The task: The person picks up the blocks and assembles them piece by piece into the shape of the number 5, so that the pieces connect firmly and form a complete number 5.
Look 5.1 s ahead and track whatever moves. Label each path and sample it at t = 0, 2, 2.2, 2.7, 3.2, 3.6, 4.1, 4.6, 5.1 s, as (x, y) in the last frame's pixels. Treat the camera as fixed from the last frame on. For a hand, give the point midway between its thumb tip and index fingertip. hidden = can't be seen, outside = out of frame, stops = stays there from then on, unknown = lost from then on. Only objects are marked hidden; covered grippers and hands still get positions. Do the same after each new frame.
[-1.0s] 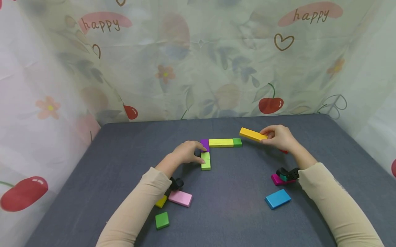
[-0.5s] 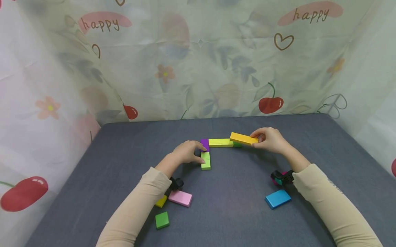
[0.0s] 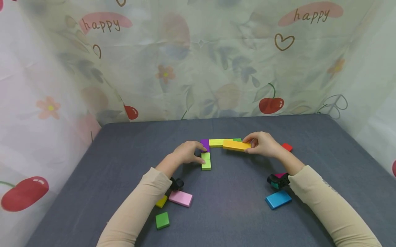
long orange block: (236, 145) (225, 163) stops
right hand: (243, 146) (231, 160) (231, 160) (231, 160) (231, 160) (233, 158) (240, 153) (258, 146) (279, 143)

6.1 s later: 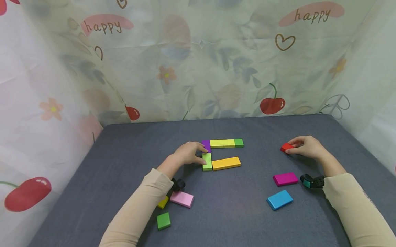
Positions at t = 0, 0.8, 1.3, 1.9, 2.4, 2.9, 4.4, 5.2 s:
small red block: (286, 148) (279, 146) (270, 148) (263, 150) (259, 153) (254, 155) (247, 159) (246, 160)
right hand: (284, 147) (275, 145) (268, 147) (260, 150) (256, 153) (252, 155) (245, 158) (248, 158)

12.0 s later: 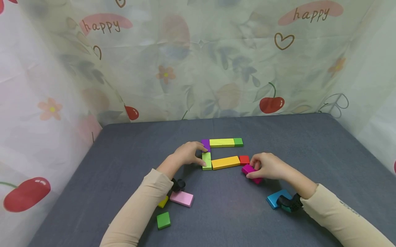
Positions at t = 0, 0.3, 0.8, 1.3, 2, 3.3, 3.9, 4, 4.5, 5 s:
right hand: (247, 171) (247, 172) (250, 173) (248, 174) (247, 173) (246, 172) (246, 172) (247, 172) (252, 167) (262, 181)

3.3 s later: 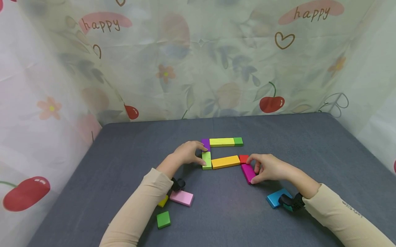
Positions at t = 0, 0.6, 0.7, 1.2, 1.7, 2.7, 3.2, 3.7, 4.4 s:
blue block: (278, 198) (278, 198) (278, 198) (278, 198) (278, 198) (278, 198) (273, 197) (263, 196) (252, 196)
right hand: (246, 172) (246, 172) (247, 171) (252, 167) (262, 180) (273, 197) (268, 196) (256, 196) (246, 196)

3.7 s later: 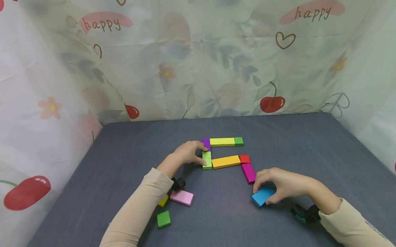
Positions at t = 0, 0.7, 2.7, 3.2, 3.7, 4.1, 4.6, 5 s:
blue block: (264, 196) (253, 196) (251, 193) stops
right hand: (257, 196) (247, 196) (249, 188) (250, 189) (250, 189) (245, 188) (218, 190) (196, 195)

